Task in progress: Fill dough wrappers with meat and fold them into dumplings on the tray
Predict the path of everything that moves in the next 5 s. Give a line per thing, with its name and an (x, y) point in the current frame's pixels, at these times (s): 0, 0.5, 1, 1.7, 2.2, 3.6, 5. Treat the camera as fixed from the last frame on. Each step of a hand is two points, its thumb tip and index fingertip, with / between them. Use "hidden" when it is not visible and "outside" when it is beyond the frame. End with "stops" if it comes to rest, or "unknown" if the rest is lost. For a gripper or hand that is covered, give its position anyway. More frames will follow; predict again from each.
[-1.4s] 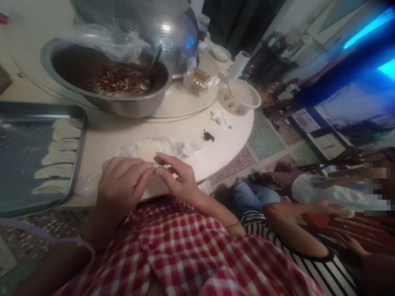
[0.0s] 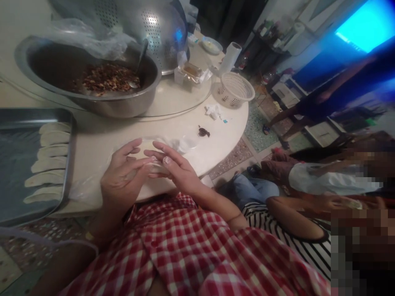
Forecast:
folded dumpling: (153, 165) (157, 161) (159, 164) (163, 169) (164, 166) (162, 166) (165, 162)
left hand: (151, 166)/(152, 157) (153, 156)/(154, 157) (159, 158)/(156, 159) (165, 166)/(161, 168) (163, 164)/(161, 163) (159, 162)/(159, 162) unknown
right hand: (155, 159)/(148, 143) (162, 163)/(159, 149) (167, 165)/(165, 168) (168, 171)/(171, 171) (175, 165)/(174, 167) (168, 166)/(167, 166) (165, 167)/(162, 163)

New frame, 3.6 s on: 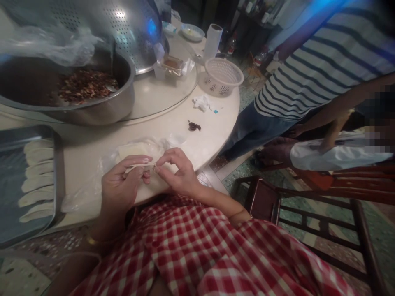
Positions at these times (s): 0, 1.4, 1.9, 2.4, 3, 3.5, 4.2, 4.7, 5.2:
folded dumpling: (148, 169) (151, 164) (155, 162) (157, 164) (156, 166) (156, 166) (158, 165) (155, 165) (155, 166)
right hand: (154, 168)/(154, 167) (152, 168)/(149, 165) (152, 168)/(148, 168) (160, 164)/(159, 162) (158, 162)/(157, 166) (162, 163)/(159, 162) (158, 159)/(160, 163) (158, 165)/(151, 165) (154, 169)/(156, 166)

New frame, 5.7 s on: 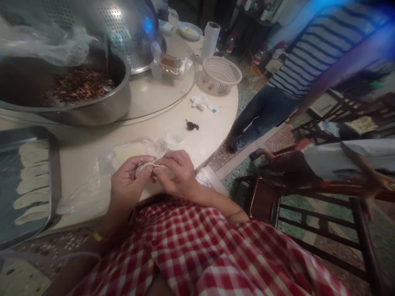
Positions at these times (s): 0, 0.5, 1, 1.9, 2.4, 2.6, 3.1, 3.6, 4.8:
folded dumpling: (152, 166) (158, 169) (171, 174) (173, 174) (172, 176) stops
left hand: (152, 164)/(151, 162) (160, 168)/(160, 166) (169, 175)/(173, 175) (172, 177)/(175, 171) (170, 178)/(174, 173) (170, 180)/(176, 178) (164, 176)/(164, 178) (166, 175)/(167, 177) (161, 177)/(160, 180)
right hand: (152, 168)/(152, 165) (171, 143)/(149, 148) (168, 153)/(153, 148) (175, 154)/(165, 148) (174, 155)/(162, 148) (173, 157)/(161, 150) (176, 157)/(166, 148) stops

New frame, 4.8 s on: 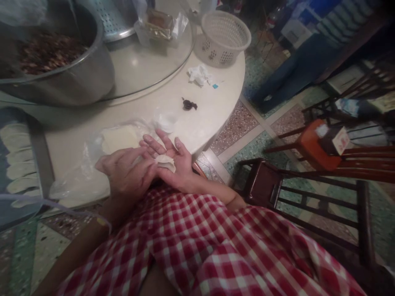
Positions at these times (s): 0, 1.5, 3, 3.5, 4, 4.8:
folded dumpling: (165, 162) (165, 161) (162, 166) (165, 170) stops
left hand: (154, 161)/(152, 165) (154, 162)/(155, 161) (154, 168)/(161, 161) (159, 170)/(165, 166) (161, 170)/(168, 165) (169, 173)/(171, 174)
right hand: (171, 141)/(156, 131) (176, 137)/(160, 129) (160, 144)/(141, 140) (155, 146)/(140, 149) unknown

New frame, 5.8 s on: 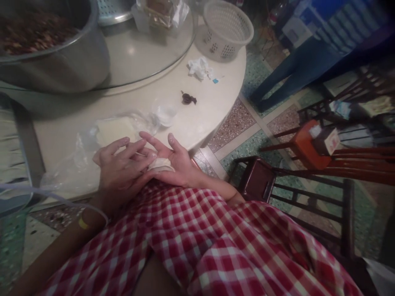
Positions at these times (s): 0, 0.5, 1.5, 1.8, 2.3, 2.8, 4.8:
folded dumpling: (160, 164) (164, 164) (165, 160) (164, 158) (142, 166) (106, 176) outside
left hand: (151, 167)/(155, 159) (151, 167)/(154, 161) (149, 167)/(147, 159) (143, 165)/(141, 164) (120, 173)/(120, 167) (48, 190)/(56, 185) outside
right hand: (164, 138)/(140, 133) (166, 135)/(139, 135) (171, 133)/(145, 129) (169, 131)/(142, 126) (134, 135)/(107, 137) (63, 143)/(23, 151) (136, 115)/(143, 120)

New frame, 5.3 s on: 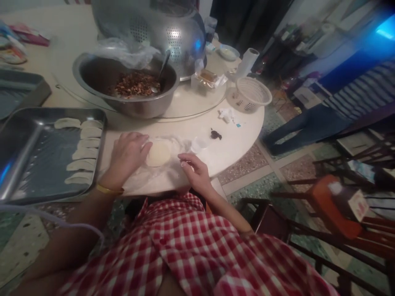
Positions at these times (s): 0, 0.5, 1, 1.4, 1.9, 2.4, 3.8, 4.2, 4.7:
round dough wrapper: (158, 153) (157, 152) (160, 152) (164, 154) (171, 165) (166, 156) (158, 167) (162, 157) (155, 149)
left hand: (150, 142)/(150, 141) (150, 144)/(149, 145) (159, 145)/(158, 145) (155, 163)/(152, 157) (169, 172)/(168, 168) (160, 160)/(153, 158) (146, 143)/(166, 148) (151, 145)/(163, 139) (133, 136)/(155, 132)
right hand: (182, 162)/(177, 159) (168, 148)/(164, 139) (168, 147)/(166, 136) (167, 157)/(168, 138) (167, 156)/(169, 137) (167, 145)/(169, 130) (161, 160)/(150, 147) (166, 146)/(156, 136) (158, 138)/(157, 129)

